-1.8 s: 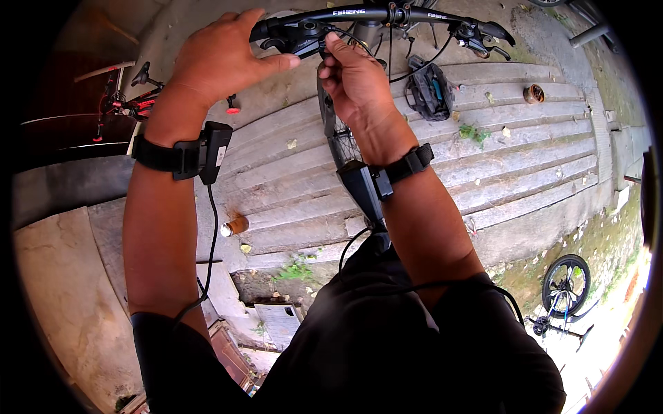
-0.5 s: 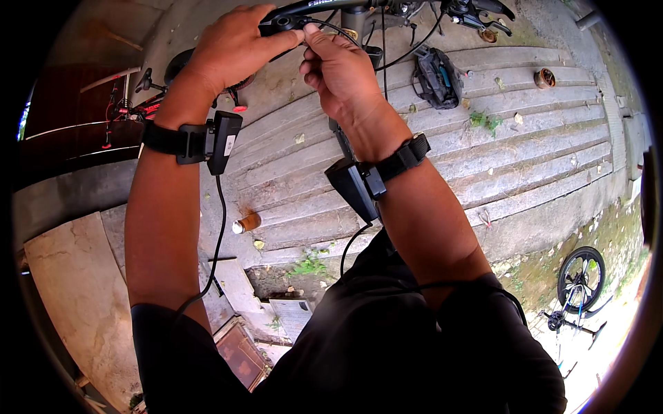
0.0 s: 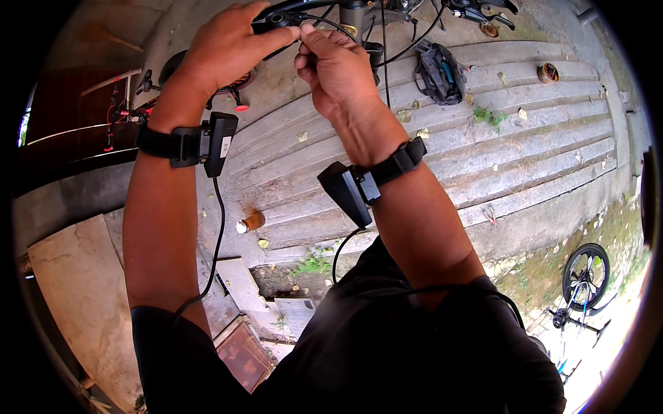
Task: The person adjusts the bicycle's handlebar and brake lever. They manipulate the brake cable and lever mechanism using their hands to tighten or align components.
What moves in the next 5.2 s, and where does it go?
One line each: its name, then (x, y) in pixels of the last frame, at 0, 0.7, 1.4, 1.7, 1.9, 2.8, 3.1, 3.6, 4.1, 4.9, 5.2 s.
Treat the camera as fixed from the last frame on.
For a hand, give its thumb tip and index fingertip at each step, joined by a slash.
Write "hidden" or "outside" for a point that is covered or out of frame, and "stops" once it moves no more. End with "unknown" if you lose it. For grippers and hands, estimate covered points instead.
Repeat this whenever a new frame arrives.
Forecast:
black bicycle with handlebar and brake levers: (354, 9) (353, 5) outside outside outside (378, 40) (378, 40) (374, 38) (355, 29) (343, 32) (338, 29)
black brake cable with metal end: (331, 32) (332, 32) (327, 31) (326, 31) (327, 29) hidden hidden hidden (310, 42) (290, 55) (305, 47)
left hand: (291, 31)/(274, 12) (285, 28)/(263, 6) (287, 28)/(263, 10) (287, 28)/(265, 11) (290, 25)/(273, 11) (291, 20)/(274, 24) (289, 21)/(271, 20) (289, 29)/(275, 14) (235, 74)/(230, 35) (229, 70)/(233, 40) (227, 71)/(232, 43)
right hand: (306, 23)/(305, 39) (317, 21)/(313, 26) (321, 33)/(311, 37) (316, 32)/(308, 38) (319, 30)/(311, 38) (314, 35)/(303, 42) (314, 32)/(301, 39) (309, 30)/(295, 36) (310, 41)/(303, 47) (295, 53)/(292, 59) (299, 55)/(317, 45)

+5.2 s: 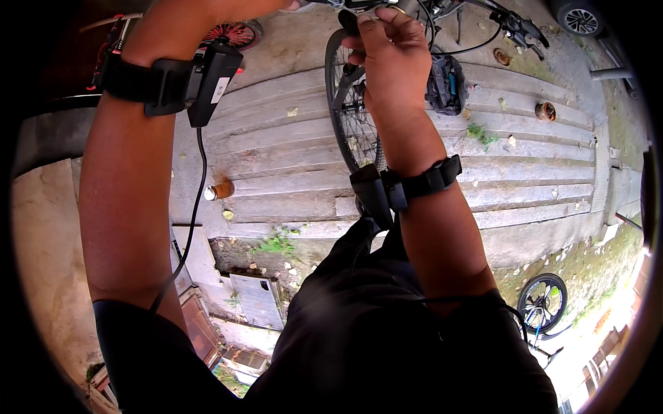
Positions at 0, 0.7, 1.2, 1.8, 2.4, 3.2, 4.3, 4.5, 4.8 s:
black bicycle with handlebar and brake levers: (420, 8) outside outside outside outside outside outside outside (353, 17)
black brake cable with metal end: (371, 12) (380, 13) (403, 55) (408, 83) (408, 83) (408, 88) (400, 113) stops
left hand: (282, 4)/outside outside outside outside outside outside outside (295, 6)/outside (287, 45)/(274, 19)
right hand: (363, 17)/(382, 15) (354, 23)/(378, 7) (328, 29)/(343, 9) (304, 32)/(320, 45) (314, 26)/(301, 28) (305, 20)/(302, 22) outside outside (341, 8)/outside

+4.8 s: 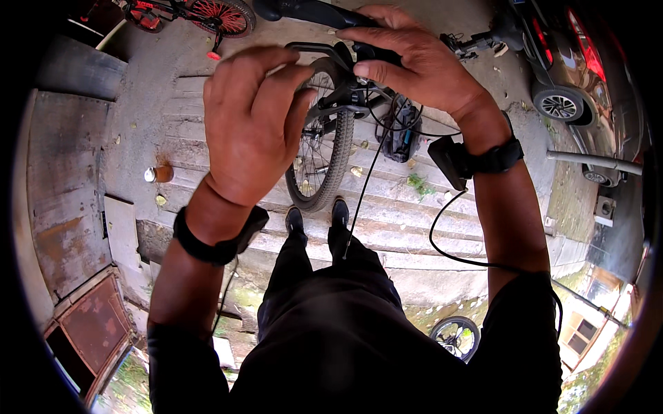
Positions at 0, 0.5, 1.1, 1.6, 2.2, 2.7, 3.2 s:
black bicycle with handlebar and brake levers: (368, 83) (368, 46) (376, 58) (385, 57) (383, 57) stops
black brake cable with metal end: (368, 176) (364, 96) (352, 79) (335, 85) (334, 76) (337, 75) (343, 67)
left hand: (303, 88)/(308, 64) (390, 95)/(382, 83) (373, 74)/(365, 61) (356, 76)/(348, 65) (351, 69)/(348, 68) (350, 68)/(350, 72) (341, 65)/(349, 68)
right hand: (362, 70)/(357, 33) (331, 43)/outside (325, 21)/(326, 2) (335, 24)/outside (335, 22)/outside (332, 26)/outside (331, 31)/outside

